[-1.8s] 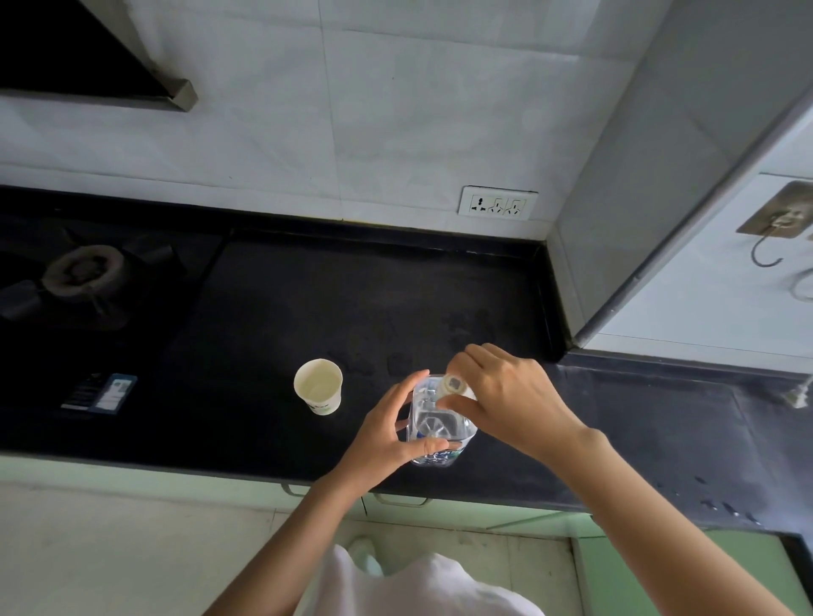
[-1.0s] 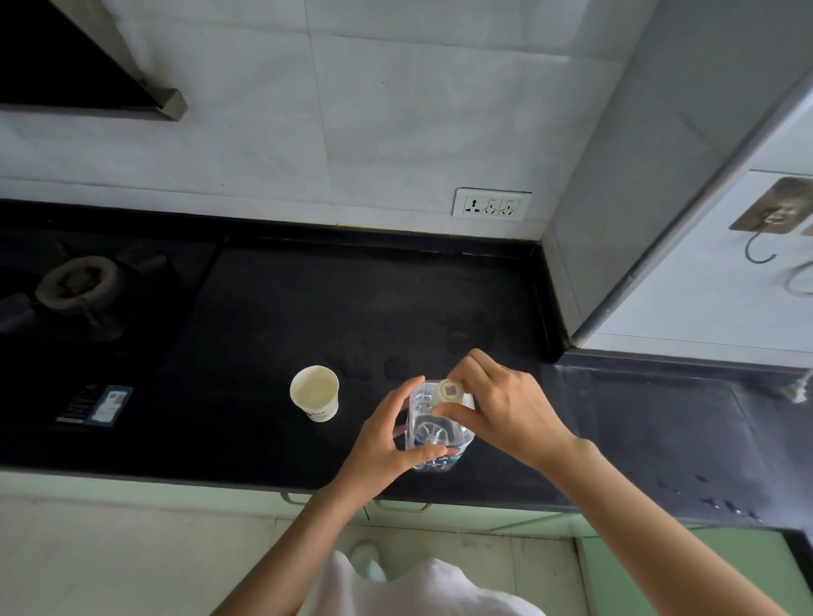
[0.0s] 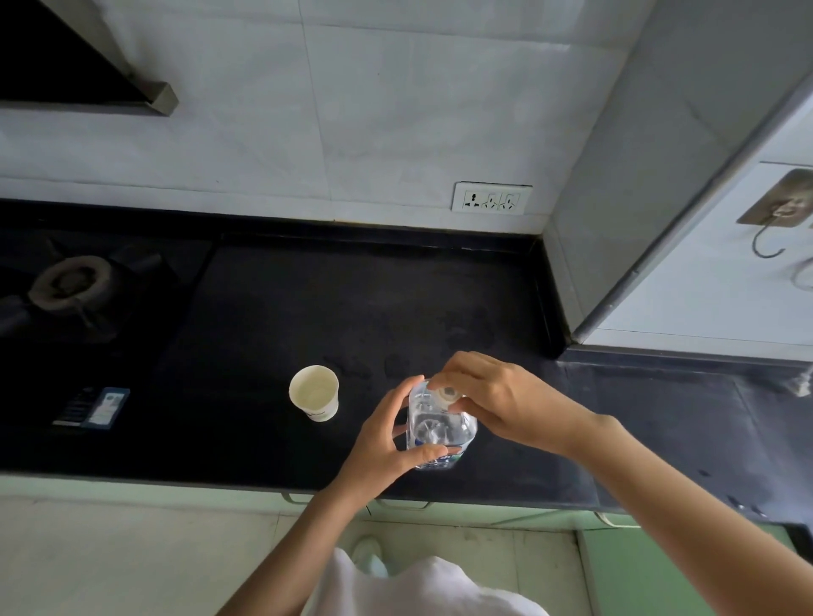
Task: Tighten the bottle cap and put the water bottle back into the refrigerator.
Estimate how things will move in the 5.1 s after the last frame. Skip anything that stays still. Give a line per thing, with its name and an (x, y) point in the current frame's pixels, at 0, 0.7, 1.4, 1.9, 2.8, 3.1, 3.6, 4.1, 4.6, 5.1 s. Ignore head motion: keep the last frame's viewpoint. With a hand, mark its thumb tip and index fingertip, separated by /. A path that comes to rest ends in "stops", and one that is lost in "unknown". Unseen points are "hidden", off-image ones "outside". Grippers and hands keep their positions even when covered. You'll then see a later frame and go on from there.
clear plastic water bottle: (438, 425) (439, 425) (441, 422) (439, 408) outside outside hidden hidden hidden hidden
white bottle cap: (448, 392) (450, 392) (449, 391) (453, 369) outside hidden hidden hidden hidden hidden
left hand: (449, 446)/(427, 377) (447, 444)/(427, 376) (430, 452)/(413, 378) (428, 435)/(405, 370) outside outside unknown
right hand: (451, 398)/(433, 381) (450, 398)/(437, 379) (450, 457)/(473, 378) (446, 440)/(471, 366) outside outside unknown

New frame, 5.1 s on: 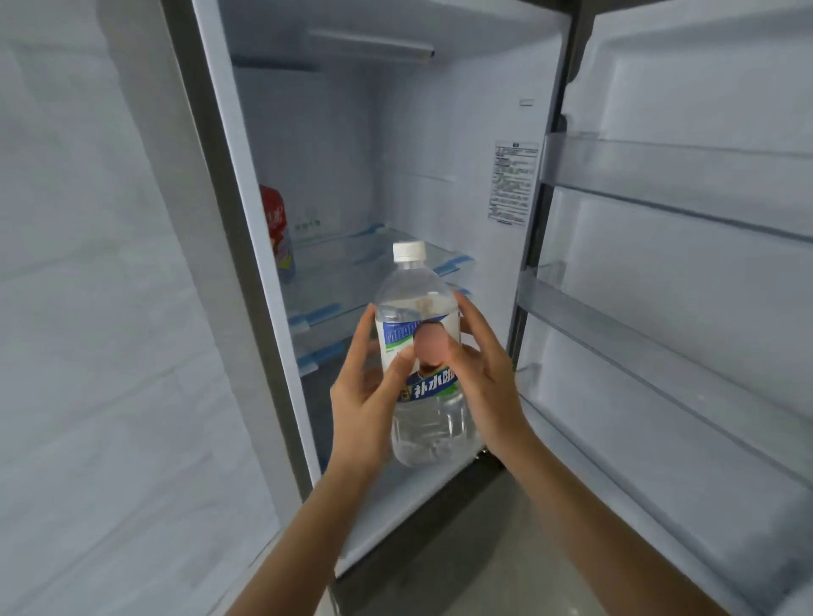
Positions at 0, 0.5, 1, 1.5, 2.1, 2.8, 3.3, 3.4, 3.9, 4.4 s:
clear plastic water bottle: (420, 356) (401, 206) (376, 212) (374, 222) (355, 211) stops
white bottle cap: (409, 251) (387, 125) (365, 152) (366, 160) (347, 155) stops
left hand: (410, 351)/(379, 307) (397, 202)/(366, 169) (376, 211)/(354, 182) (376, 239)/(342, 201) (356, 221)/(325, 191) (348, 223)/(331, 214) (361, 296)/(345, 280) (366, 322)/(351, 300) (419, 493)/(407, 457) outside/(598, 578)
right hand: (440, 337)/(448, 294) (410, 190)/(409, 165) (386, 207)/(383, 180) (381, 236)/(388, 195) (366, 228)/(367, 192) (373, 228)/(374, 214) (416, 275)/(415, 280) (420, 294)/(420, 287) (518, 449)/(515, 424) outside/(805, 604)

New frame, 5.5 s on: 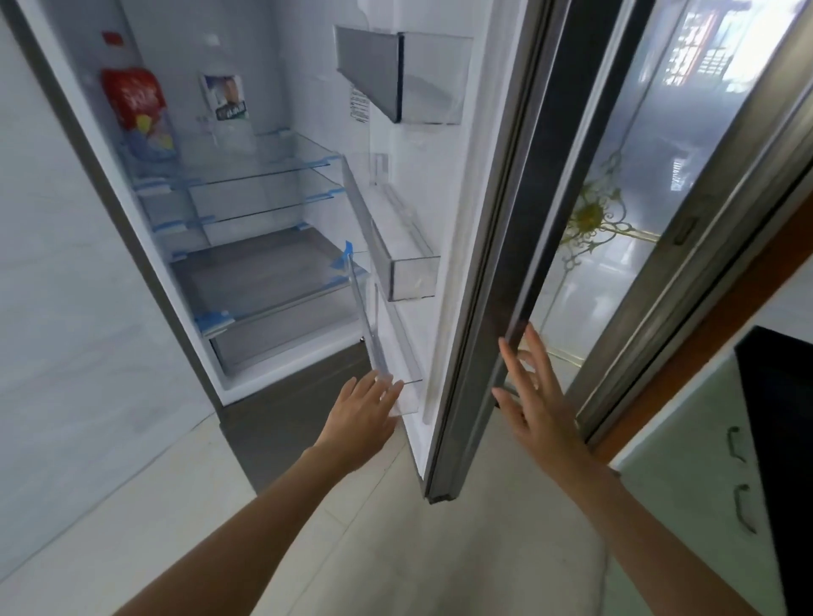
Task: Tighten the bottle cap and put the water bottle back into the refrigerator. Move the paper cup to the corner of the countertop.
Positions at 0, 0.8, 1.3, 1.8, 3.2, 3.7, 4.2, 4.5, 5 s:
gray refrigerator door: (464, 229) (299, 123) (268, 114) (238, 195) hidden hidden hidden hidden hidden
left hand: (396, 422)/(397, 382) (204, 419)/(196, 361) (144, 365)/(135, 320) (159, 391)/(153, 365) outside outside unknown
right hand: (495, 382)/(502, 336) (171, 322)/(185, 263) (150, 283)/(146, 232) (243, 350)/(263, 345) outside outside unknown

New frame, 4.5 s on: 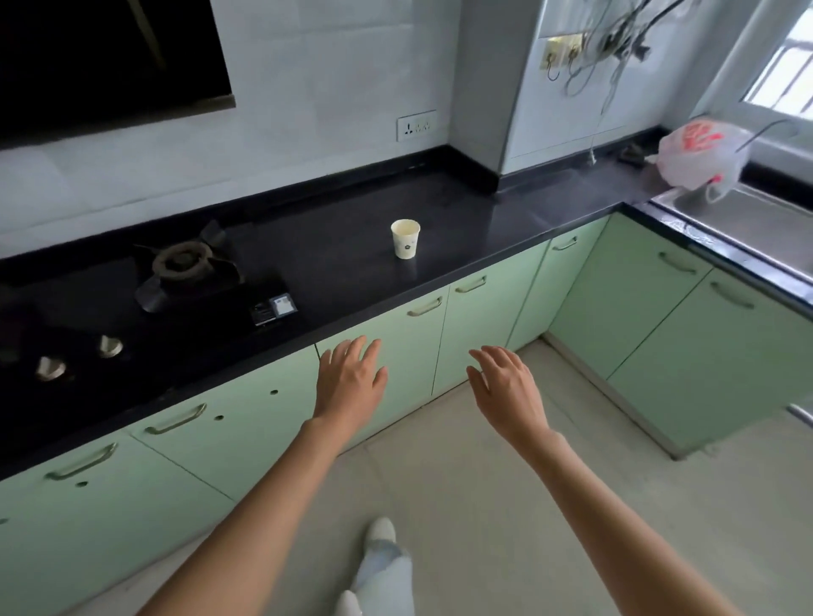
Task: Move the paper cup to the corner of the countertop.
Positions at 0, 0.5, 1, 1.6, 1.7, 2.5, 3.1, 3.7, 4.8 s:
white paper cup: (405, 238) (405, 238) (405, 238) (405, 238) (405, 238) (402, 226) (404, 184) (365, 253) outside
left hand: (379, 368)/(373, 346) (392, 285)/(386, 269) (394, 268)/(386, 251) (400, 252)/(386, 239) (403, 251)/(390, 239) (394, 237)/(391, 233) (404, 190)/(390, 189) (366, 278)/(351, 279) outside
right hand: (473, 370)/(475, 352) (463, 273)/(466, 262) (453, 237)/(455, 233) (423, 239)/(423, 217) (418, 243)/(418, 222) (405, 239)/(404, 216) (411, 192)/(401, 176) (382, 260)/(354, 246) (19, 596)/outside

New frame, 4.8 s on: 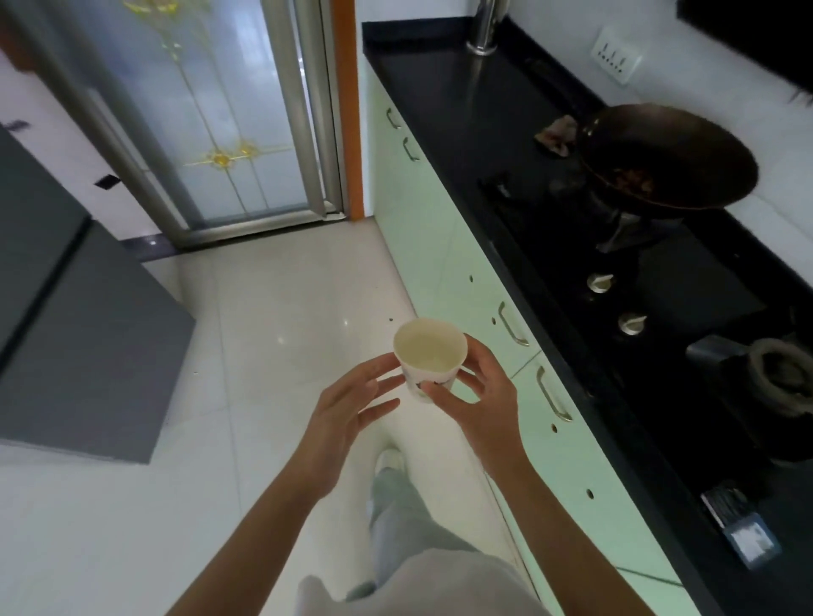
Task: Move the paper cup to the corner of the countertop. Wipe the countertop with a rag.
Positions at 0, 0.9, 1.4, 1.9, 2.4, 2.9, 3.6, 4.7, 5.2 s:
white paper cup: (429, 357) (380, 128) (390, 83) (430, 49) (435, 35) (418, 33) (415, 43) stops
left hand: (381, 380)/(395, 360) (346, 131)/(360, 128) (361, 69)/(374, 80) (407, 35)/(418, 35) (418, 19)/(425, 15) (402, 35)/(409, 31) (398, 39)/(405, 33) (403, 36)/(413, 29) (420, 76)/(435, 69)
right hand: (419, 387)/(451, 338) (369, 139)/(395, 113) (376, 92)/(400, 68) (419, 55)/(442, 37) (424, 38)/(444, 23) (409, 32)/(427, 24) (405, 39)/(423, 35) (431, 54)/(442, 52) (440, 92)/(455, 96)

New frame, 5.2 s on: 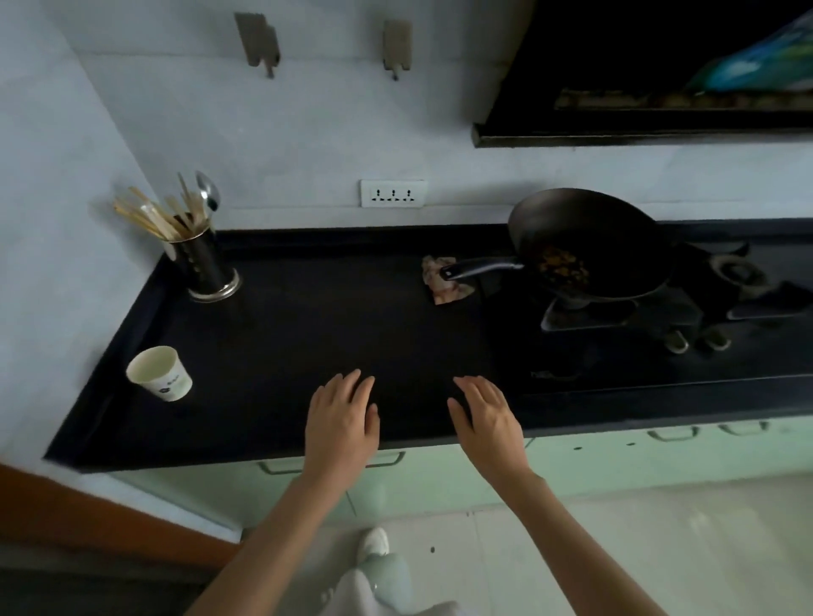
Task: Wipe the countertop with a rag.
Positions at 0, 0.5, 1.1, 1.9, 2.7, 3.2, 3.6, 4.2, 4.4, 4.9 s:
crumpled brownish rag: (445, 279) (445, 279) (445, 279) (416, 292) (550, 402) outside outside outside outside outside
left hand: (370, 411)/(367, 384) (398, 334)/(394, 309) (392, 303)/(387, 281) (379, 318)/(373, 300) (487, 384)/(485, 367) (670, 495)/(663, 471) outside outside outside outside
right hand: (453, 400)/(459, 380) (451, 334)/(462, 313) (427, 296)/(438, 264) (409, 302)/(414, 279) (541, 411)/(552, 385) (798, 594)/outside outside outside outside outside

